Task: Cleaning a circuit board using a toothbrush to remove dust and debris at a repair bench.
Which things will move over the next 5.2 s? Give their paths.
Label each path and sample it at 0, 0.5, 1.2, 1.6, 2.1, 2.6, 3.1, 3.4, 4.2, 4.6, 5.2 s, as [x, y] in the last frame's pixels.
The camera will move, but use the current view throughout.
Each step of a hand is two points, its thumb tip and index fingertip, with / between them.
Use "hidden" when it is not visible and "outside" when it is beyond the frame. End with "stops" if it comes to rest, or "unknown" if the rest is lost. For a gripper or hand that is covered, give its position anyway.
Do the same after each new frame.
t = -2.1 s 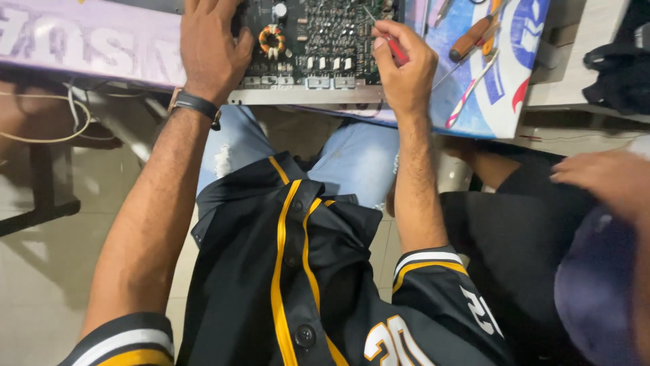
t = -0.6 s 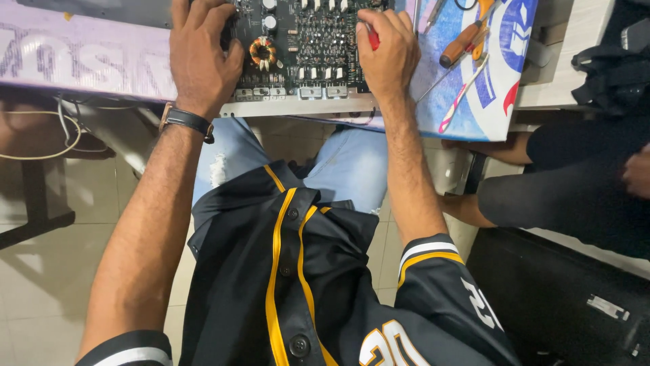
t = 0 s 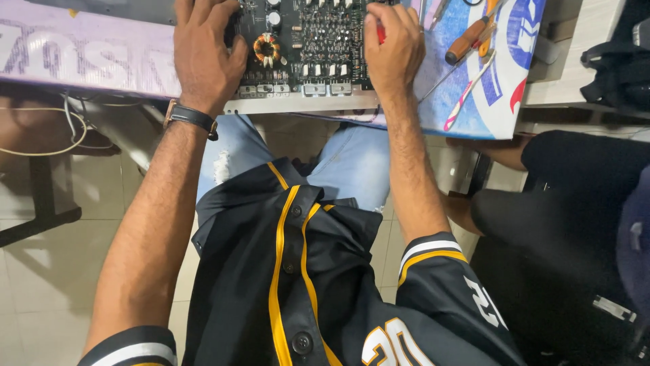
small red-handled screwdriver: [381, 32] [381, 31] [405, 17] [406, 5] [393, 19] [373, 20] hidden hidden [396, 12] [391, 16] [390, 16]
circuit board in metal chassis: [296, 40] [295, 40] [299, 34] [306, 36] [300, 35] [297, 39] [296, 38] [297, 34] [301, 30] stops
left hand: [239, 36]/[235, 7] [236, 38]/[238, 1] [242, 39]/[241, 1] [245, 42]/[246, 8] [245, 35]/outside [242, 34]/[239, 3] [241, 34]/[240, 2] [241, 34]/[240, 3] [246, 33]/outside [247, 38]/[246, 2] [243, 28]/outside
right hand: [368, 15]/[372, 10] [368, 15]/[369, 9] [398, 14]/outside [403, 18]/outside [388, 28]/outside [371, 6]/outside [367, 3]/outside [368, 2]/outside [393, 12]/outside [385, 20]/outside [386, 16]/outside

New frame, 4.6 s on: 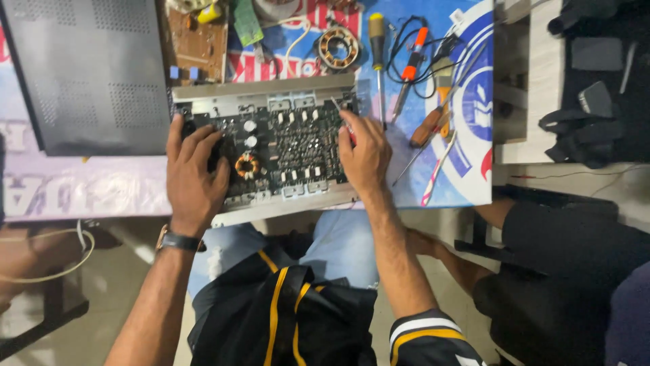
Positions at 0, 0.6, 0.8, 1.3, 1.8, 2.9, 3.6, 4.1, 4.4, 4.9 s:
white and pink toothbrush: [439, 167] [439, 167] [439, 167] [439, 167] hidden [283, 158] [281, 154] [285, 166] [271, 156] [273, 183]
small red-handled screwdriver: [347, 125] [346, 128] [347, 127] [362, 122] [367, 113] stops
right hand: [342, 129]/[339, 114] [341, 128]/[335, 113] [339, 126]/[336, 112] [357, 125]/[355, 111] [418, 140]/[423, 130] [293, 171]/[286, 149] [291, 163]/[283, 144] [292, 180]/[287, 155] [276, 172]/[272, 147] [280, 193]/[275, 170]

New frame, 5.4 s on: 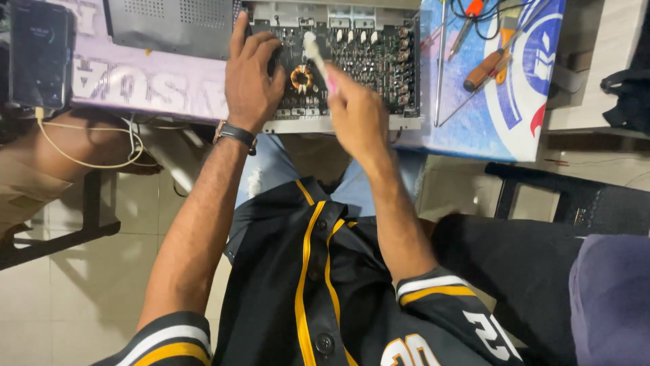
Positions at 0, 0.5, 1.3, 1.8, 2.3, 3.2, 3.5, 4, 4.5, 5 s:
white and pink toothbrush: [325, 74] [321, 92] [315, 99] [326, 120] [346, 110] [362, 114] [317, 109] [313, 109] [318, 107] [383, 96]
left hand: [279, 64]/[277, 41] [274, 59]/[278, 40] [271, 49]/[282, 40] [271, 48]/[283, 45] [274, 48]/[283, 48] [275, 50]/[280, 55] [275, 49]/[282, 51] [271, 49]/[282, 43] [272, 49]/[282, 44] [273, 49]/[279, 48]
right hand: [332, 94]/[328, 66] [331, 103]/[322, 78] [327, 120]/[314, 97] [336, 130]/[323, 112] [358, 117]/[347, 108] [370, 120]/[361, 112] [330, 114]/[322, 107] [327, 116]/[318, 107] [333, 115]/[325, 107] [394, 113]/[390, 91]

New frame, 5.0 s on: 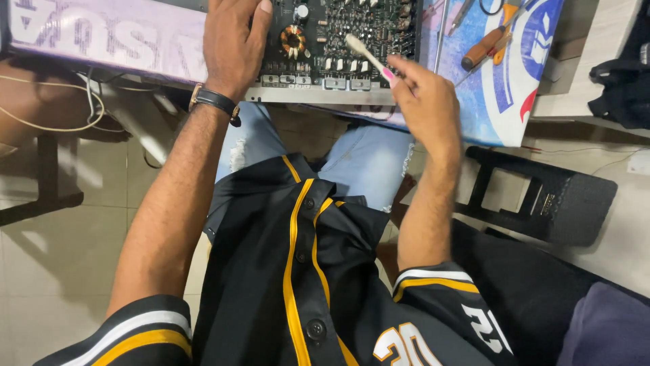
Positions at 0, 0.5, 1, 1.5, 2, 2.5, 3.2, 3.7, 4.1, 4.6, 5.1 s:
white and pink toothbrush: [381, 68] [366, 56] [371, 62] [368, 99] [384, 103] [387, 99] [395, 97] [394, 104] [387, 111] [368, 88] [365, 85]
left hand: [264, 2]/[269, 3] [264, 3]/[271, 2] [267, 4]/[265, 11] [267, 7]/[269, 4] [268, 12]/[272, 8] [269, 14]/[272, 13] stops
right hand: [392, 88]/[389, 64] [370, 74]/[371, 47] [374, 81]/[373, 56] [369, 115]/[369, 91] [385, 124]/[387, 96] [393, 110]/[387, 86] [402, 112]/[395, 89] [396, 119]/[395, 95] [392, 128]/[384, 105] [378, 98]/[373, 87] [378, 94]/[378, 90]

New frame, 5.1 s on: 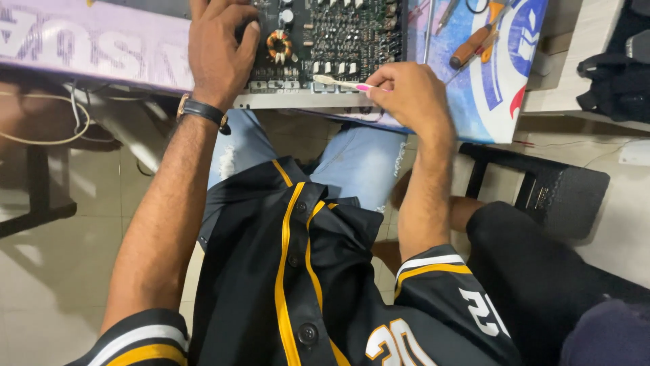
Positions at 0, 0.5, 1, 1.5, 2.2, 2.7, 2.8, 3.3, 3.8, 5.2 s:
white and pink toothbrush: [354, 86] [366, 86] [429, 71] [392, 42] [390, 51] [396, 72] [391, 58] [395, 71] [397, 84] [413, 11]
right hand: [368, 95]/[367, 90] [381, 95]/[385, 91] [439, 88]/[439, 85] [402, 58]/[398, 33] [394, 72]/[395, 48] [404, 93]/[398, 73] [395, 78]/[395, 56] [399, 92]/[396, 71] [400, 103]/[399, 82] [408, 40]/[419, 8]

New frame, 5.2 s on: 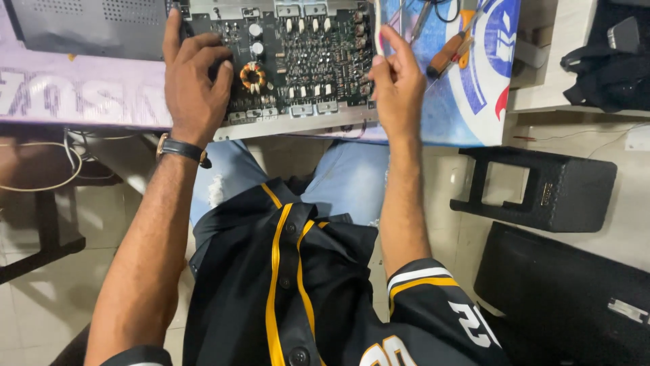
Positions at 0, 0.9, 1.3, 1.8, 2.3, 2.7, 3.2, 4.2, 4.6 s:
white and pink toothbrush: [379, 37] [373, 22] [368, 30] [364, 39] [365, 40] [366, 37] [367, 39] [364, 38] [359, 23]
left hand: [228, 62]/[228, 54] [229, 61]/[234, 52] [212, 60]/[226, 45] [190, 60]/[174, 26] [204, 66]/[174, 25] [205, 75]/[178, 25] [200, 79]/[176, 26] [200, 76]/[169, 23] [201, 77]/[172, 22]
right hand: [377, 64]/[385, 33] [372, 58]/[378, 31] [368, 62]/[372, 38] [366, 68]/[368, 44] [366, 68]/[369, 43] [367, 68]/[370, 44] [367, 68]/[371, 44] [365, 69]/[369, 44] [360, 47]/[369, 18]

